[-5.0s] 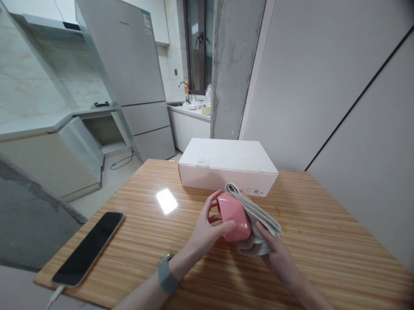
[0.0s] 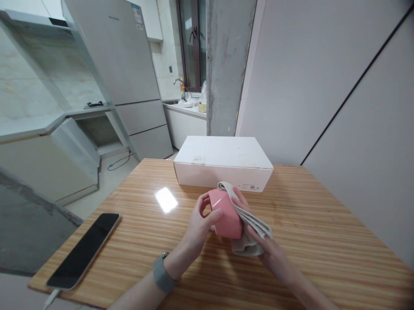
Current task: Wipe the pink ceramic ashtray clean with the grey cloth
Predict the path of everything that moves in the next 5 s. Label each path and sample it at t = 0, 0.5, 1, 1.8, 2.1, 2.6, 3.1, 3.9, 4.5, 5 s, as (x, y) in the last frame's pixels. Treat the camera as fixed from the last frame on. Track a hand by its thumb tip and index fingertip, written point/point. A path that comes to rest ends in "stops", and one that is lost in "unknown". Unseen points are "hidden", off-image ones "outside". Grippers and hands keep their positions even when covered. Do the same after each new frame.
pink ceramic ashtray: (226, 214) (228, 211) (218, 207) (232, 217) (228, 215) (227, 213) (231, 206) (228, 206) (226, 205) (224, 204)
grey cloth: (248, 224) (251, 222) (251, 221) (251, 219) (249, 220) (251, 221) (257, 216) (252, 228) (253, 215) (256, 211)
left hand: (222, 209)/(214, 194) (235, 230)/(214, 189) (209, 198)/(217, 191) (240, 238)/(220, 193) (230, 224)/(215, 195) (239, 238)/(217, 193) (234, 226)/(206, 183) (242, 237)/(215, 185) (238, 231)/(214, 185) (234, 226)/(213, 187)
right hand: (245, 227)/(234, 210) (248, 217)/(237, 202) unknown

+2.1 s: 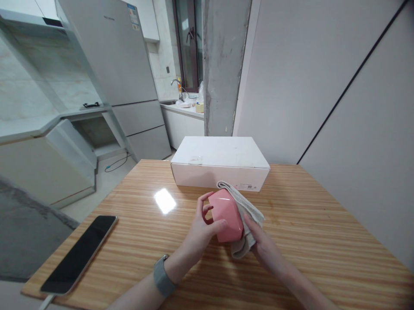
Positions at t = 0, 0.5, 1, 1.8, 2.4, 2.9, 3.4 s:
pink ceramic ashtray: (226, 215) (224, 213) (228, 205) (226, 206) (223, 205) (221, 204) (218, 203)
grey cloth: (246, 220) (250, 220) (255, 216) (248, 228) (251, 215) (254, 211) (260, 202)
left hand: (227, 224)/(213, 195) (236, 238)/(215, 193) (232, 226)/(204, 183) (240, 236)/(212, 185) (235, 231)/(211, 185) (231, 226)/(210, 187) (225, 216)/(210, 192)
right hand: (244, 212)/(228, 208) (249, 204)/(233, 206) (256, 197)/(245, 194) (246, 202)/(237, 195) (252, 200)/(241, 194) (257, 198)/(248, 192) (271, 194)/(261, 186)

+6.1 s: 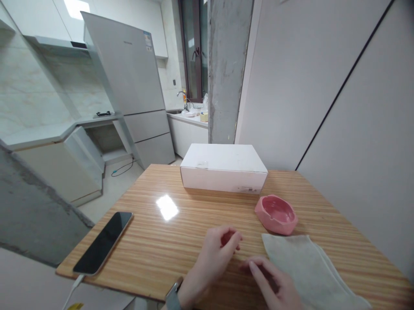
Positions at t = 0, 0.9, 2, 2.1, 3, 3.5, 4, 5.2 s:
left hand: (239, 234)/(243, 245) (224, 256)/(226, 269) stops
right hand: (251, 266)/(244, 272) (230, 264)/(226, 273) (231, 265)/(226, 270) (231, 264)/(226, 270) (231, 266)/(226, 272) (231, 265)/(226, 270) (231, 264)/(226, 270) (246, 255)/(238, 286)

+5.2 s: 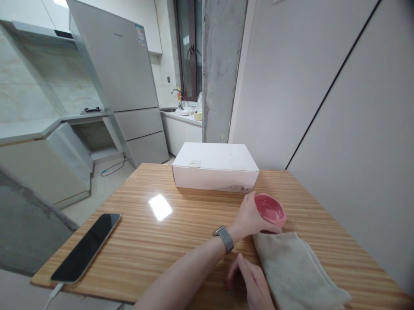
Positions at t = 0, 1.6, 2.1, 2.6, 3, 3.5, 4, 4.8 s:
grey cloth: (298, 271) (296, 272) (210, 251) (152, 249) (147, 252) stops

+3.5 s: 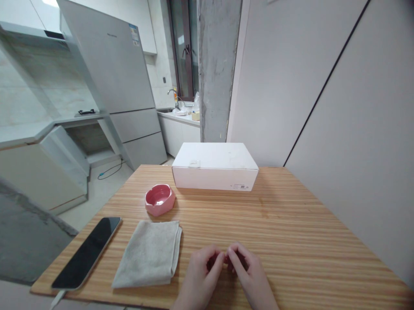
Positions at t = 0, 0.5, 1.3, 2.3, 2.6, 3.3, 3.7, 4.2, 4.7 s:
left hand: (225, 252)/(230, 267) (225, 253)/(228, 267) (225, 252)/(228, 267) (225, 254)/(228, 269) (225, 255)/(228, 269) (225, 255)/(228, 269) (225, 255)/(228, 269) (225, 257)/(229, 267) (167, 201)/(149, 185)

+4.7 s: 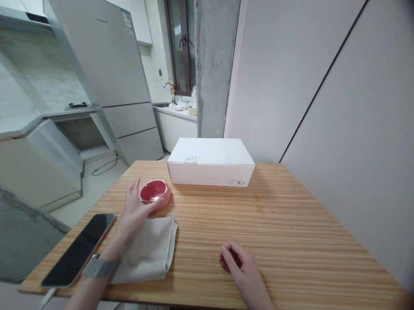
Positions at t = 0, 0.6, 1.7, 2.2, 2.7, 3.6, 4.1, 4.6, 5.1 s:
pink ceramic ashtray: (155, 195) (203, 190) (213, 193) (213, 193) (213, 193) (219, 196) (217, 205) (215, 211) (213, 217)
grey cloth: (149, 250) (149, 250) (147, 249) (189, 245) (240, 240) (235, 186) (226, 186) (226, 192) (225, 193)
left hand: (162, 196)/(144, 180) (209, 199)/(202, 178) (153, 290)/(158, 245) unknown
right hand: (221, 247)/(223, 263) (221, 247)/(222, 263) (219, 248)/(221, 264) (229, 240)/(215, 243) (242, 229)/(233, 229) (232, 187)/(228, 185) (227, 203)/(219, 188) (217, 218)/(208, 200) (211, 214)/(205, 208)

